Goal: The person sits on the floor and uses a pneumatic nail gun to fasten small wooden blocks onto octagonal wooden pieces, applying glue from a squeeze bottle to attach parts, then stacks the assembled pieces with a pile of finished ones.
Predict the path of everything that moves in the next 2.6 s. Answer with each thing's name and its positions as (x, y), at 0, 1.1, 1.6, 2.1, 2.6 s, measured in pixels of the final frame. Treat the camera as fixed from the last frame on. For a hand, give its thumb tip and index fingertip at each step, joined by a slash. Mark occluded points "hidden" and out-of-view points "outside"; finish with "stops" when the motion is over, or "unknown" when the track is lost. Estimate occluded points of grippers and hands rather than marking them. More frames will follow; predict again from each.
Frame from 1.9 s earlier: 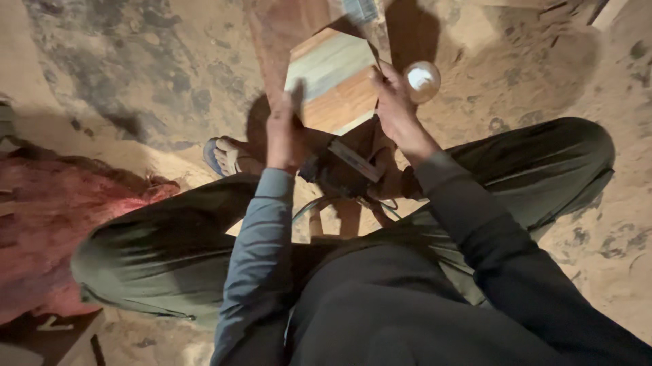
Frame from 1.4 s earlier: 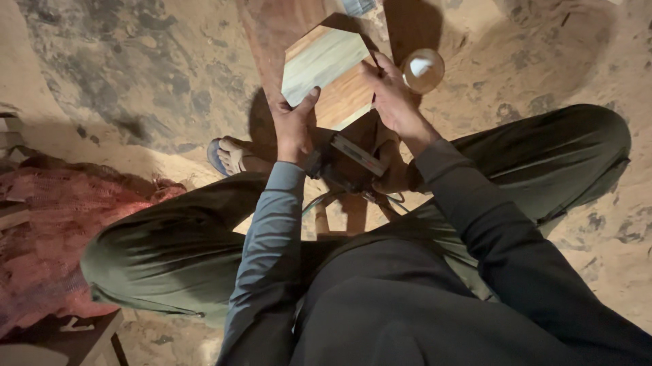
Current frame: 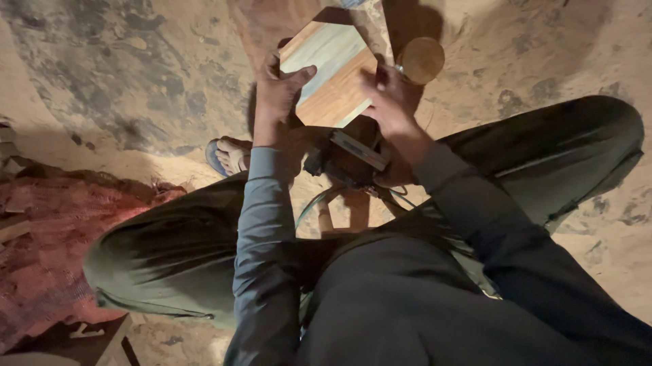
octagonal wooden piece with grey and orange stripes: (326, 74) (332, 67) (337, 68) stops
blue pneumatic nail gun: (348, 161) (369, 113) (354, 72) (358, 76) (356, 84)
left hand: (311, 70)/(296, 42) (319, 65)/(304, 39) (324, 63)/(303, 37) stops
right hand: (367, 82)/(379, 63) (375, 146)/(363, 116) (362, 105)/(361, 100) (379, 101)/(367, 82) (386, 110)/(377, 106)

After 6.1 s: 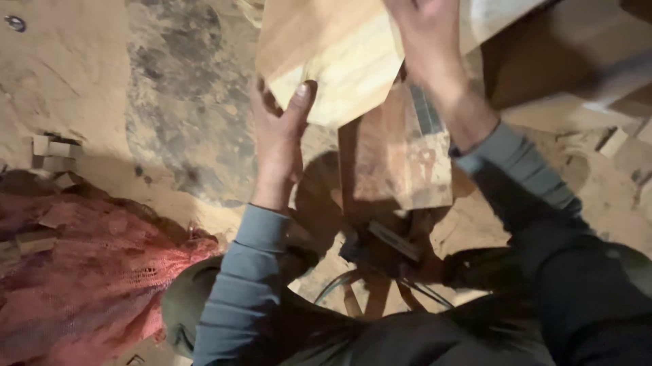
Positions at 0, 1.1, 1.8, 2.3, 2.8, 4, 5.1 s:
octagonal wooden piece with yellow and tan halves: (328, 49) (291, 187) (402, 224) (397, 210) (382, 184) (388, 180) (399, 177)
left hand: (307, 93)/(276, 68) (381, 193)/(399, 202) (395, 247)/(410, 256) (375, 221)/(376, 202) (365, 182)/(358, 168) (383, 183)/(374, 166) (387, 183)/(382, 169)

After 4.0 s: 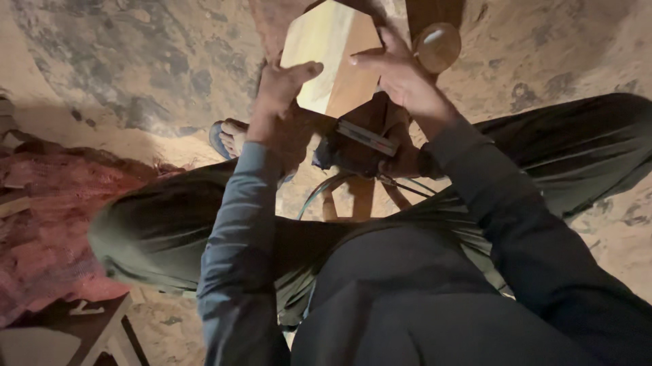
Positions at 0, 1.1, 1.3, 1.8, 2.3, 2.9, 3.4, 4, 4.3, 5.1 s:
octagonal wooden piece with yellow and tan halves: (331, 59) (343, 53) (344, 54) (348, 52) (348, 55) (349, 53) (347, 51) stops
blue pneumatic nail gun: (354, 148) (354, 148) (354, 148) (354, 148) (351, 146) (368, 163) (402, 34) (403, 38) (404, 46) (384, 47)
left hand: (321, 64)/(313, 44) (328, 63)/(321, 46) (328, 61)/(315, 41) (329, 40)/(321, 6) (329, 42)/(314, 3) (332, 40)/(314, 11) (333, 37)/(319, 18) stops
right hand: (351, 59)/(358, 27) (364, 39)/(367, 21) (374, 45)/(386, 24) (362, 71)/(363, 51) (340, 159)/(343, 142) (368, 179)/(359, 161) (387, 58)/(391, 64) (394, 62)/(389, 59) (398, 77)/(390, 66) (377, 75)/(356, 50)

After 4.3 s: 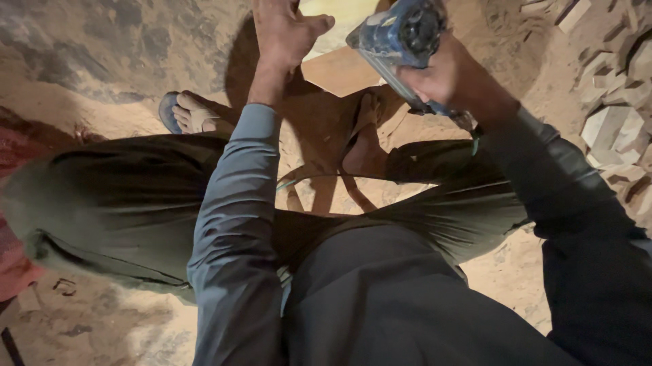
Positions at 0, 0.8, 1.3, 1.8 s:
octagonal wooden piece with yellow and tan halves: (343, 40) (344, 37) (346, 32) (342, 68)
blue pneumatic nail gun: (401, 45) (390, 40) (358, 159) (321, 151)
left hand: (331, 18)/(312, 1) (331, 18)/outside (330, 18)/outside (332, 26)/(328, 16)
right hand: (399, 73)/(393, 60) (387, 66)/(369, 36) (371, 177)/(362, 140) (347, 113)/(347, 104)

